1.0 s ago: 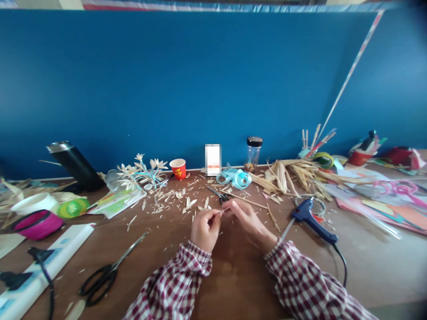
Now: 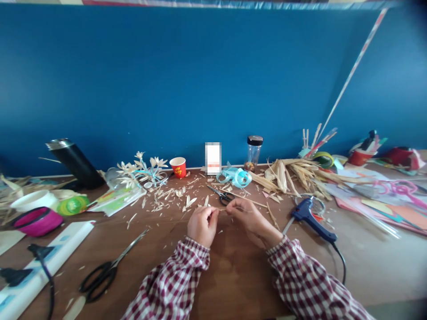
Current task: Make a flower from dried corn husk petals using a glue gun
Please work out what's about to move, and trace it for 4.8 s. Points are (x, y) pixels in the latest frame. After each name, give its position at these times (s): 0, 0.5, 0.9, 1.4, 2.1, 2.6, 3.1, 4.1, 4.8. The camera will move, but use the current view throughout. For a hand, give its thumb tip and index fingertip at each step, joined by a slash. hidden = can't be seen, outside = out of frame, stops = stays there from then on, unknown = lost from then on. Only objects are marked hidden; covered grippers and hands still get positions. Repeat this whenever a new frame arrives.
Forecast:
corn husk strip: (223, 209) (224, 209) (223, 204) (222, 205) (221, 209) (222, 208) (221, 206) (220, 210) (222, 221)
right hand: (228, 208)/(228, 211) (227, 209)/(226, 211) (242, 194)/(241, 187) (228, 207)/(222, 209) (226, 209)/(224, 212) (228, 207)/(225, 210) (229, 209)/(228, 211) (220, 210)/(225, 207) (223, 212)/(224, 209)

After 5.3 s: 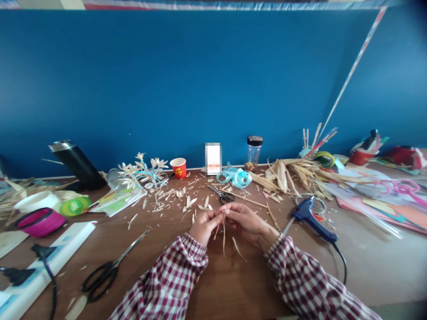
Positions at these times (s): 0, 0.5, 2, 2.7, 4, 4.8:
right hand: (225, 212)/(221, 212) (225, 205)/(221, 209) (226, 203)/(221, 205) (226, 211)/(227, 215) (225, 211)/(225, 213) (225, 206)/(228, 208)

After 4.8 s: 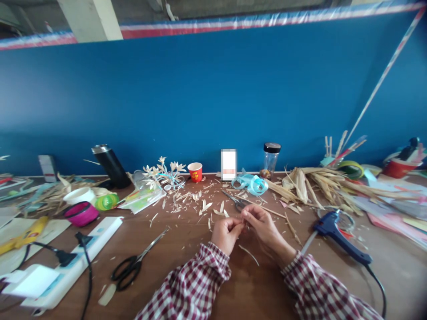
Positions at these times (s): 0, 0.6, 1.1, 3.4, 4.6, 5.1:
corn husk strip: (242, 221) (244, 221) (241, 218) (231, 208) (233, 216) (235, 216)
left hand: (245, 224)/(247, 230) (243, 224)/(249, 233) (242, 218)/(242, 217) (232, 210)/(232, 215) (233, 218)/(234, 220) (237, 218)/(238, 224)
right hand: (243, 212)/(245, 215) (245, 210)/(247, 213) (242, 214)/(244, 215) (246, 224)/(237, 216) (237, 213)/(235, 215) (237, 212)/(236, 213)

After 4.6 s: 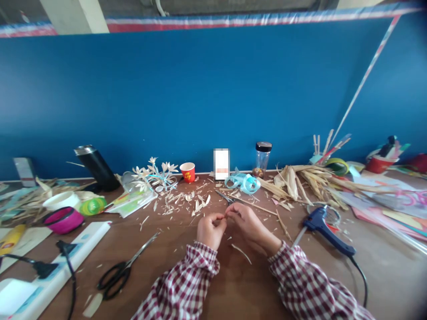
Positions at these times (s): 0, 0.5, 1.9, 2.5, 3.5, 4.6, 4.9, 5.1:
corn husk strip: (225, 216) (228, 216) (226, 213) (226, 213) (205, 200) (195, 204) (207, 199) (205, 198)
small black-handled scissors: (229, 200) (229, 200) (229, 200) (229, 200) (230, 202) (230, 209) (232, 206) (229, 210)
left hand: (225, 218)/(227, 220) (230, 218)/(230, 223) (227, 215)/(228, 220) (227, 215)/(228, 221) (204, 211)/(204, 214) (195, 208)/(195, 209) (206, 202)/(206, 204) (205, 203)/(205, 206)
right hand: (230, 212)/(227, 215) (230, 212)/(228, 213) (231, 207)/(230, 210) (227, 210)/(228, 215) (237, 203)/(234, 202) (229, 209)/(224, 200) (231, 213)/(228, 203) (228, 219)/(228, 213)

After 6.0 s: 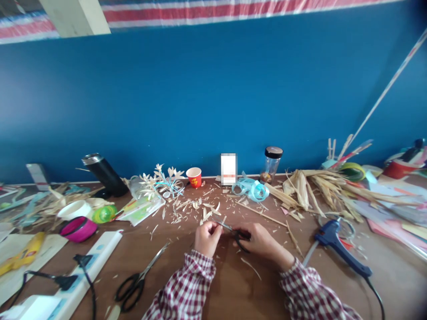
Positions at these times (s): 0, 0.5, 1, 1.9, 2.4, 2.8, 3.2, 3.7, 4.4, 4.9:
small black-handled scissors: (234, 232) (234, 232) (240, 223) (241, 220) (241, 219) (240, 219) (240, 217) (239, 216) (235, 212) (235, 212)
small corn husk petal: hidden hidden hidden hidden hidden hidden (200, 204) (211, 202) (230, 226) (230, 225)
left hand: (222, 226)/(223, 232) (222, 227)/(223, 235) (224, 226)/(225, 230) (207, 201)/(205, 200) (215, 187)/(216, 185) (194, 197)/(198, 195) (203, 200)/(205, 203) (210, 203)/(211, 204) (230, 228)/(230, 228) (231, 228)/(231, 231)
right hand: (237, 243)/(231, 231) (238, 242)/(231, 235) (242, 230)/(241, 222) (246, 223)/(247, 226) (246, 219)/(243, 219) (245, 219)/(242, 217) (246, 218)/(242, 216) (243, 219)/(238, 214) (233, 225)/(231, 228) (234, 226)/(229, 225)

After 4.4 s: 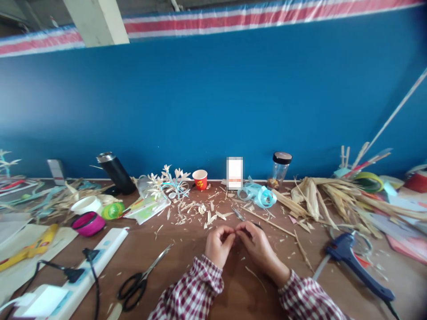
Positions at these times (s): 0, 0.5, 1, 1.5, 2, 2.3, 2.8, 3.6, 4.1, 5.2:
pointed corn husk petals: hidden hidden hidden hidden hidden hidden (206, 215) (226, 215) (233, 226) (233, 229)
left hand: (235, 233)/(235, 233) (236, 233)/(236, 236) (238, 236)/(239, 241) (236, 238)/(238, 242) (235, 238)/(238, 244) (212, 222)/(214, 219) (212, 220)/(209, 225) (226, 219)/(225, 220) (239, 236)/(238, 234) (242, 239)/(239, 238)

